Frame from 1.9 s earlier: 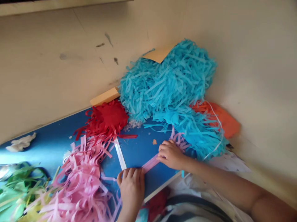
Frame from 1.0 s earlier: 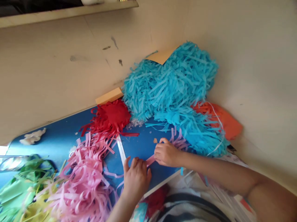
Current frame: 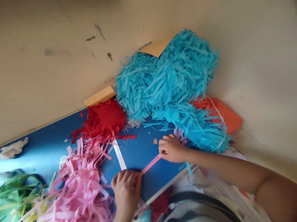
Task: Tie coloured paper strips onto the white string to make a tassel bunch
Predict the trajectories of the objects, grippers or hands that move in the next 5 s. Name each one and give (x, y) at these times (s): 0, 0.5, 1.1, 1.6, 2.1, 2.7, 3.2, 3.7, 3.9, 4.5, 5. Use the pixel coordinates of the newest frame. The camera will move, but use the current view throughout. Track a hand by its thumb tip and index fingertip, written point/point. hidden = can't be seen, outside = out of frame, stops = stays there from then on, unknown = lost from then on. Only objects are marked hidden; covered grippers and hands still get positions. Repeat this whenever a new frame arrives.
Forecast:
pink fringed paper tassel: (150, 165) (148, 164) (148, 164) (151, 163) (151, 162) (150, 159) (157, 186) (149, 198) (150, 198) (149, 197) (153, 205)
left hand: (140, 172)/(140, 176) (138, 173)/(148, 167) (144, 167)/(146, 168) (139, 174)/(142, 173) (140, 170)/(140, 173) (146, 167)/(151, 166) unknown
right hand: (160, 153)/(163, 155) (154, 162)/(158, 163) (148, 163)/(150, 161) (159, 154)/(161, 155) (161, 150)/(164, 153) (152, 161)/(156, 161) (150, 192)/(153, 193) (141, 183)/(145, 177) (141, 185)/(146, 179) (147, 150)/(145, 151) (152, 175)/(152, 173)

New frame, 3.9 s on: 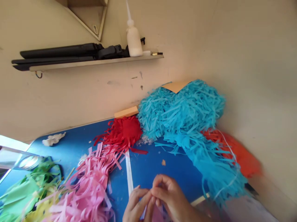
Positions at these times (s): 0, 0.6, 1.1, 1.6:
pink fringed paper tassel: (157, 211) (155, 212) (158, 221) outside
left hand: (152, 200)/(155, 193) (146, 192)/(149, 191) (158, 193)/(159, 195) (158, 197)/(159, 194)
right hand: (152, 191)/(154, 192) (157, 168)/(155, 168) (161, 189)/(161, 188) (162, 193)/(161, 193)

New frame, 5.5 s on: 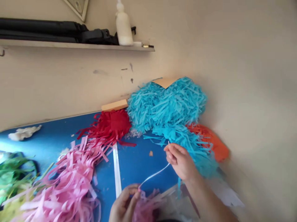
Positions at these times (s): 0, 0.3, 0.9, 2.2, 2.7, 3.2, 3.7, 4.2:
pink fringed paper tassel: hidden (139, 214) (143, 219) outside outside outside stops
white string: (155, 174) (151, 173) (150, 176) hidden hidden hidden hidden hidden
pile of yellow fringed paper: (21, 202) (21, 202) (21, 202) (21, 202) (21, 202) outside outside outside
right hand: (167, 148)/(164, 153) (142, 187)/(151, 198) (141, 199)/(137, 185) unknown

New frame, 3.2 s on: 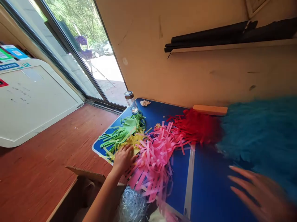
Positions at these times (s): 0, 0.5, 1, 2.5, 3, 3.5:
pile of yellow fringed paper: (131, 143) (131, 143) (136, 135) (145, 152) (140, 154) hidden
left hand: (135, 153)/(134, 148) (126, 145)/(128, 145) (133, 132)/(129, 139) (138, 144)/(132, 138) (137, 143)/(135, 146) (130, 112)/(128, 116)
right hand: (235, 187)/(228, 179) (201, 189)/(194, 184) (170, 176)/(167, 176) (150, 150)/(153, 147) (148, 151)/(146, 146) (146, 151)/(143, 144)

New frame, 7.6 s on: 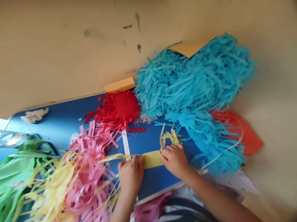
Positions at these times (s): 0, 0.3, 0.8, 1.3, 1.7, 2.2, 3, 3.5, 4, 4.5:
yellow fringed paper tassel: (152, 159) (152, 159) (153, 157) (152, 157) (151, 154) stops
left hand: (142, 156)/(139, 161) (141, 156)/(139, 159) (145, 168)/(150, 161) (144, 163)/(147, 162) (142, 159)/(142, 162) (142, 154)/(138, 161) (144, 156)/(145, 158) (140, 160)/(141, 161) (141, 155)/(139, 160) (144, 158)/(147, 159)
right hand: (161, 152)/(165, 157) (162, 151)/(165, 155) (164, 162)/(157, 160) (159, 163)/(159, 156) (159, 151)/(162, 153) (158, 147)/(163, 150) (154, 153)/(156, 151) (160, 149)/(161, 149) (161, 146)/(163, 148) (155, 151)/(158, 153)

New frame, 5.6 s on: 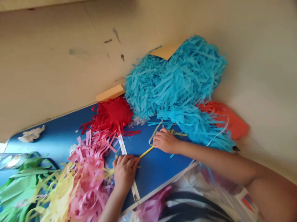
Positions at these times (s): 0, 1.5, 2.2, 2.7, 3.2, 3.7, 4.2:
yellow fringed paper tassel: (146, 152) (151, 183) (144, 202) (140, 203) (144, 197) (145, 189) (145, 184)
left hand: (138, 158)/(139, 159) (135, 182)/(142, 179) (139, 185)/(142, 183) (127, 180)/(132, 177) (139, 173)/(142, 170) (143, 176)/(146, 171) (144, 179)/(147, 176)
right hand: (153, 145)/(155, 145) (141, 180)/(146, 181) (138, 182)/(143, 182) (140, 126)/(141, 128) (141, 168)/(141, 168) (147, 169)/(146, 168) (150, 171)/(150, 173)

